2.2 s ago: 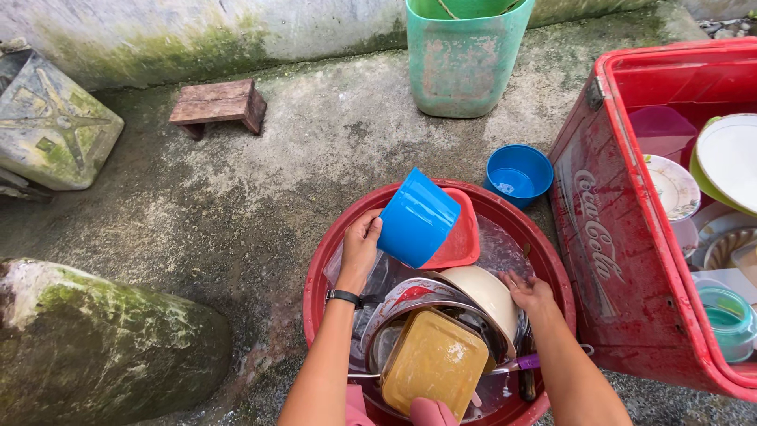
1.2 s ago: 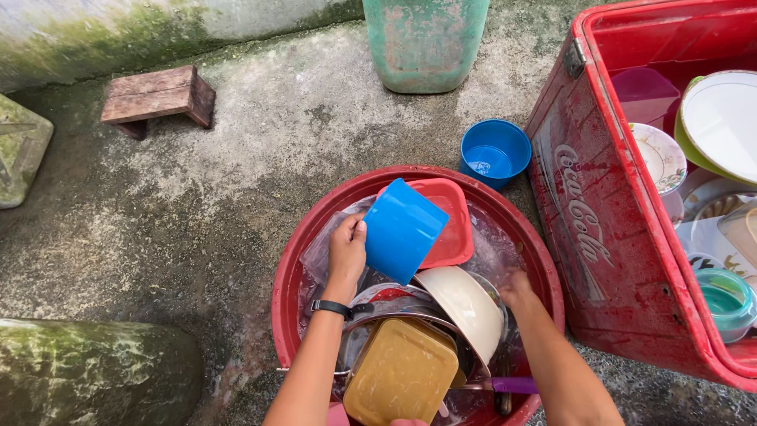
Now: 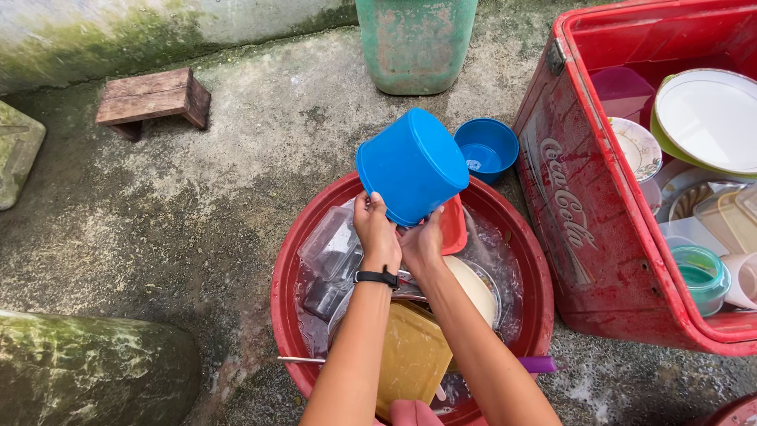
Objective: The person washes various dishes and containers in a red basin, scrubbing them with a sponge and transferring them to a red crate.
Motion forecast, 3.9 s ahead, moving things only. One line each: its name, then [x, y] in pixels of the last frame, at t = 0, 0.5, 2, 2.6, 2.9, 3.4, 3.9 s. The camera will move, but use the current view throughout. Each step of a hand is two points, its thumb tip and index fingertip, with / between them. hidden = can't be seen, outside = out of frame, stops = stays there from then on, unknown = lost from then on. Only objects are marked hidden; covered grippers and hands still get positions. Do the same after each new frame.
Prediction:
large blue plastic tub: [413, 166] [366, 210] [386, 202] [412, 203] [397, 204] [403, 191] [416, 174]
left hand: [374, 192]/[378, 188] [329, 236]/[333, 222] [386, 200]/[383, 191] [368, 182]/[373, 177] [346, 207]/[351, 194] [365, 224]/[369, 204] [371, 200]/[376, 195]
right hand: [441, 203]/[414, 193] [495, 246]/[483, 242] [454, 196]/[436, 207] [482, 223]/[473, 224] [497, 259]/[482, 257] [392, 151]/[379, 178] [484, 149]/[461, 155]

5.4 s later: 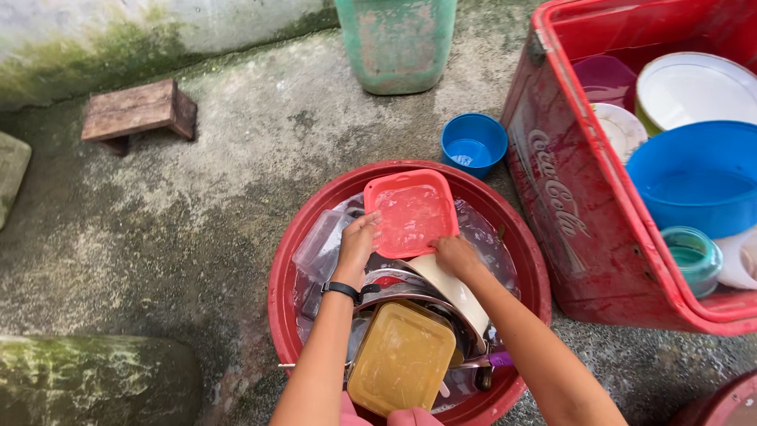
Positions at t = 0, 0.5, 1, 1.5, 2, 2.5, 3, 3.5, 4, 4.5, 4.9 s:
red square plastic container: [410, 213] [408, 215] [410, 222] [426, 214] [403, 214] [402, 218] [429, 230] stops
cream plastic bowl: [455, 293] [455, 293] [455, 293] [455, 293] [455, 293] [455, 293] [455, 293] [454, 313] [447, 274] [385, 225] [348, 215]
stainless steel bowl: [406, 317] [406, 317] [406, 317] [406, 317] [406, 317] [406, 317] [406, 317] [406, 317] [406, 317] [385, 324] [378, 339]
white patterned plate: [473, 284] [473, 284] [473, 284] [473, 284] [473, 284] [473, 284] [473, 276] [486, 295] [484, 319] [472, 310] [472, 310]
left hand: [371, 227]/[378, 214] [379, 280]/[367, 279] [366, 316]/[368, 266] [319, 293]/[320, 269] [348, 288]/[353, 259] [343, 271]/[347, 244] [374, 266]/[379, 246] [427, 295]/[456, 283] [390, 251]/[423, 224] [338, 238]/[327, 205] [310, 234]/[291, 204]
right hand: [440, 251]/[429, 244] [392, 256]/[414, 257] [395, 270]/[412, 261] [400, 252]/[405, 243] [407, 230]/[408, 230] [395, 249]/[396, 228] [468, 287]/[474, 262] [501, 292]/[495, 260] [507, 310]/[506, 281] [426, 291]/[427, 280] [425, 302]/[428, 300]

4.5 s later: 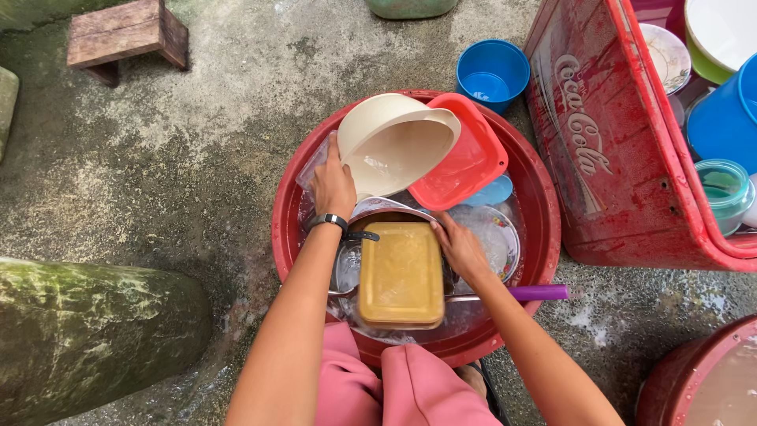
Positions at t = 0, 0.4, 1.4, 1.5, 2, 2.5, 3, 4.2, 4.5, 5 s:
cream plastic bowl: [396, 144] [354, 131] [307, 143] [311, 146] [310, 142] [320, 123] [315, 115] [379, 178] [345, 230] [383, 212]
stainless steel bowl: [393, 250] [385, 262] [406, 248] [413, 243] [425, 168] [500, 59] [452, 120] [456, 198] stops
left hand: [342, 168]/[331, 132] [312, 163]/[291, 129] [282, 181]/[256, 153] [285, 183]/[260, 155] [286, 184]/[272, 162] [299, 173]/[283, 149] [295, 167]/[292, 157] [314, 189]/[312, 183] [300, 223]/[285, 190] [350, 245]/[348, 246]
right hand: [433, 227]/[434, 216] [432, 237]/[436, 235] [470, 274]/[475, 281] [482, 264]/[487, 273] [525, 196]/[525, 205] [563, 120]/[553, 127] [505, 128]/[512, 130] [447, 325]/[452, 276] [458, 294]/[446, 271] [475, 275]/[466, 247]

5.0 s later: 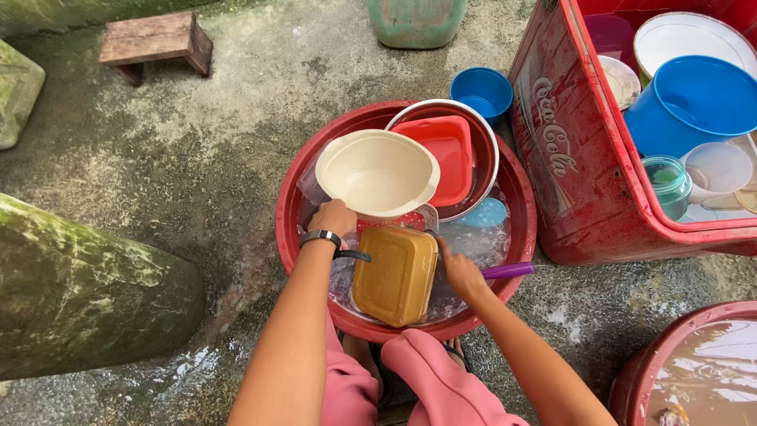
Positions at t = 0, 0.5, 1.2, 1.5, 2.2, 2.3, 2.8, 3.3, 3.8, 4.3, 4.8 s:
cream plastic bowl: [377, 174] [376, 175] [371, 184] [369, 182] [372, 180] [359, 181] stops
smoky dark drinking glass: hidden hidden [455, 251] [478, 235] [449, 189] [433, 173] [401, 166] [389, 151] [393, 155] [412, 158] [402, 156]
left hand: [345, 215]/[343, 219] [363, 202]/[363, 175] [356, 230]/[380, 227] [354, 221]/[366, 211] [397, 171]/[398, 173] [401, 168]/[414, 173] [361, 166]/[364, 165] [373, 166]/[384, 157] [355, 155]/[379, 150] [376, 138]/[379, 134] [389, 173]/[402, 158]
right hand: [455, 266]/[448, 240] [459, 262]/[438, 235] [459, 247]/[454, 235] [484, 235]/[475, 216] [469, 188]/[459, 195] [453, 169]/[448, 182] [454, 137]/[445, 128] [356, 166]/[383, 148] [359, 177]/[370, 168] [458, 133]/[433, 136] [378, 74]/[383, 113]

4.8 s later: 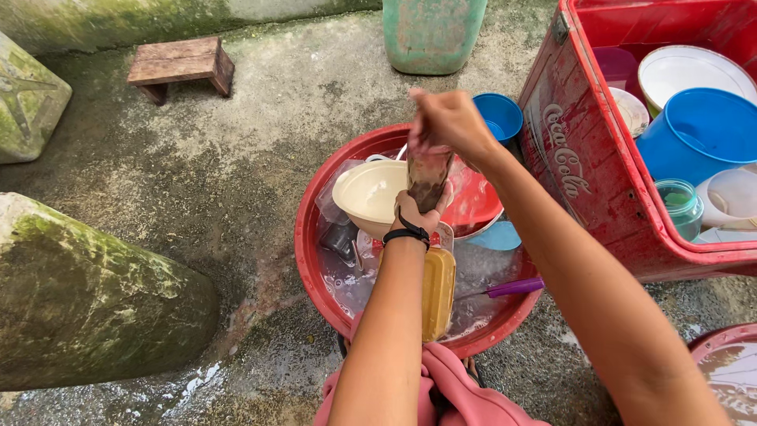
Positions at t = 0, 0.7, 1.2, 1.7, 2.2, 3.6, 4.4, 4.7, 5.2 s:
cream plastic bowl: [377, 196] [377, 196] [377, 196] [377, 196] [393, 188] [402, 186] stops
mustard yellow rectangular container: [431, 293] [431, 293] [431, 293] [431, 293] [431, 293] [454, 270] [385, 263] [380, 279] [380, 279]
smoky dark drinking glass: [428, 172] [461, 154] [543, 136] [672, 126] hidden hidden hidden hidden hidden
clear plastic cup: hidden hidden hidden hidden hidden hidden hidden [435, 322] [450, 263]
left hand: [411, 188]/[424, 174] [467, 147]/[458, 138] [503, 173]/[506, 124] [468, 178]/[472, 139] [382, 206]/[366, 184] [364, 218]/[339, 190] [358, 225]/[332, 195] [364, 223]/[338, 194] [373, 190]/[367, 181]
right hand: [416, 95]/[417, 130] [485, 140]/[454, 140] [558, 121]/[528, 124] [692, 113]/[630, 106] [419, 236]/[416, 221] [415, 303]/[410, 288] [420, 284]/[422, 280] [423, 293]/[427, 294] [452, 275]/[444, 269]

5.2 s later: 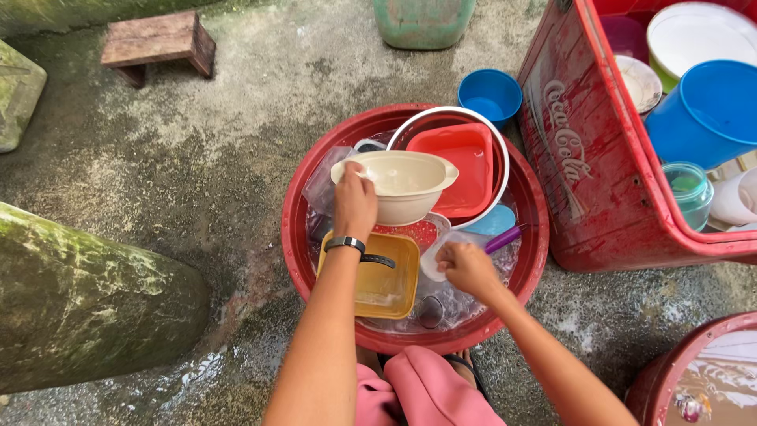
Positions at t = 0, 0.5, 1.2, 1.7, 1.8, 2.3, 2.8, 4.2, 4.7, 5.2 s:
cream plastic bowl: [395, 185] [383, 213] stops
clear plastic cup: [450, 254] [412, 174] [399, 167] [423, 158] [433, 163] [413, 161] [407, 153] [427, 189] [418, 162] [440, 179]
left hand: [365, 179]/[358, 170] [389, 158]/[415, 153] [370, 162]/[386, 157] [403, 136]/[403, 137] [398, 139]/[408, 138] [386, 144]/[404, 132] [375, 137]/[389, 134] [409, 164]/[416, 168] [388, 145]/[410, 157] [427, 147]/[425, 147]
right hand: [451, 267]/[443, 261] [432, 203]/[422, 187] [376, 178]/[392, 180] [476, 128]/[461, 131] [469, 138]/[462, 139] [369, 103]/[384, 138] [423, 125]/[396, 149] [472, 178]/[452, 182] [399, 190]/[403, 192] [479, 179]/[452, 183]

